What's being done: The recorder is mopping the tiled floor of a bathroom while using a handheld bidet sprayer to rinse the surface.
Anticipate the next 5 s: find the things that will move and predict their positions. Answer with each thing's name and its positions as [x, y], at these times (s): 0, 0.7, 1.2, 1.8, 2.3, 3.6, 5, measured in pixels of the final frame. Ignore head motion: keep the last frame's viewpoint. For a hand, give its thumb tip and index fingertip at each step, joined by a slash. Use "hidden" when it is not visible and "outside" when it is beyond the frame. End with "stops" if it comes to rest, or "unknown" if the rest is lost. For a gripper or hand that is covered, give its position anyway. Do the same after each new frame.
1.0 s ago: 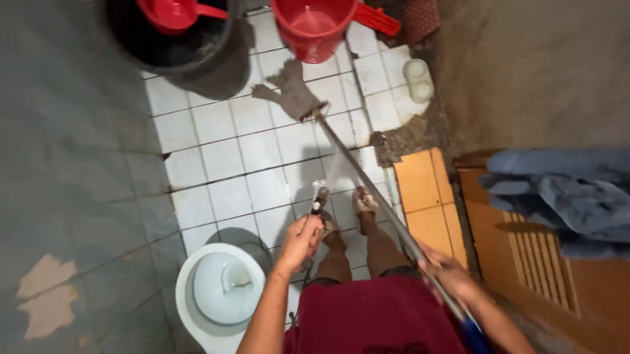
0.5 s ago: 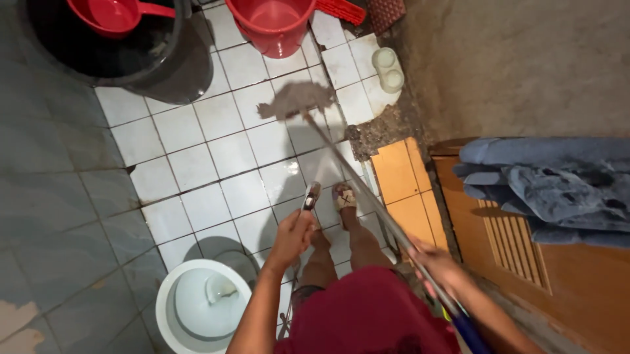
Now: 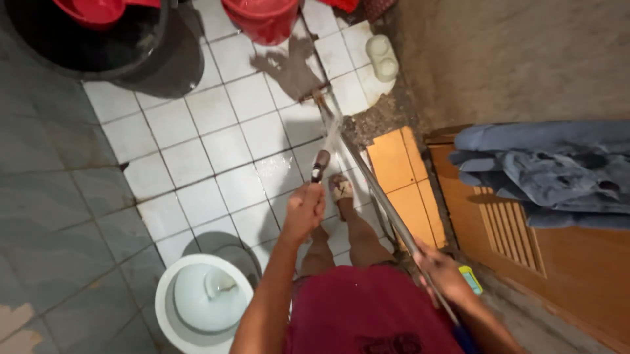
mop with metal handle and blue grip: [366, 175] [400, 181] [400, 187] [415, 176] [443, 147] [404, 131] [385, 96]
handheld bidet sprayer: [317, 172] [354, 140] [341, 176] [339, 179] [351, 162] [347, 145] [329, 152]
left hand: [317, 187]/[324, 199] [351, 157]/[355, 171] [341, 193]/[344, 206] [341, 192]/[350, 202] [356, 177]/[364, 185] [350, 153]/[361, 164] [333, 163]/[341, 173]
right hand: [415, 255]/[412, 239] [452, 259]/[450, 242] [467, 281]/[465, 263] [481, 230]/[476, 239] [535, 250]/[531, 228] [473, 193]/[469, 179] [413, 125]/[412, 112]

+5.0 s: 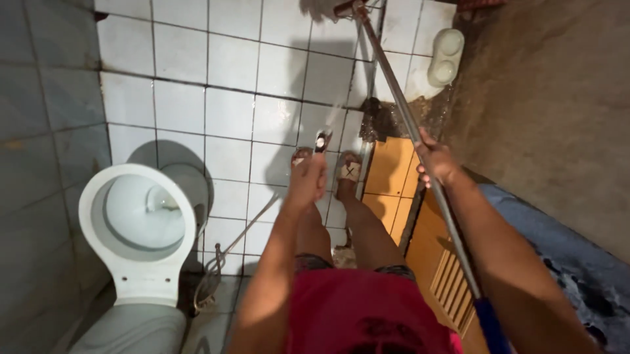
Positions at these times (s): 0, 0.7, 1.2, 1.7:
mop with metal handle and blue grip: [402, 106] [409, 136] [340, 106] [271, 150]
handheld bidet sprayer: [320, 145] [284, 171] [239, 198] [201, 241]
left hand: [319, 158]/[323, 172] [285, 181]/[296, 192] [244, 209]/[262, 213] [208, 249]/[227, 244]
right hand: [415, 151]/[419, 135] [489, 195]/[474, 175] [420, 163]/[400, 133] [405, 170]/[374, 139]

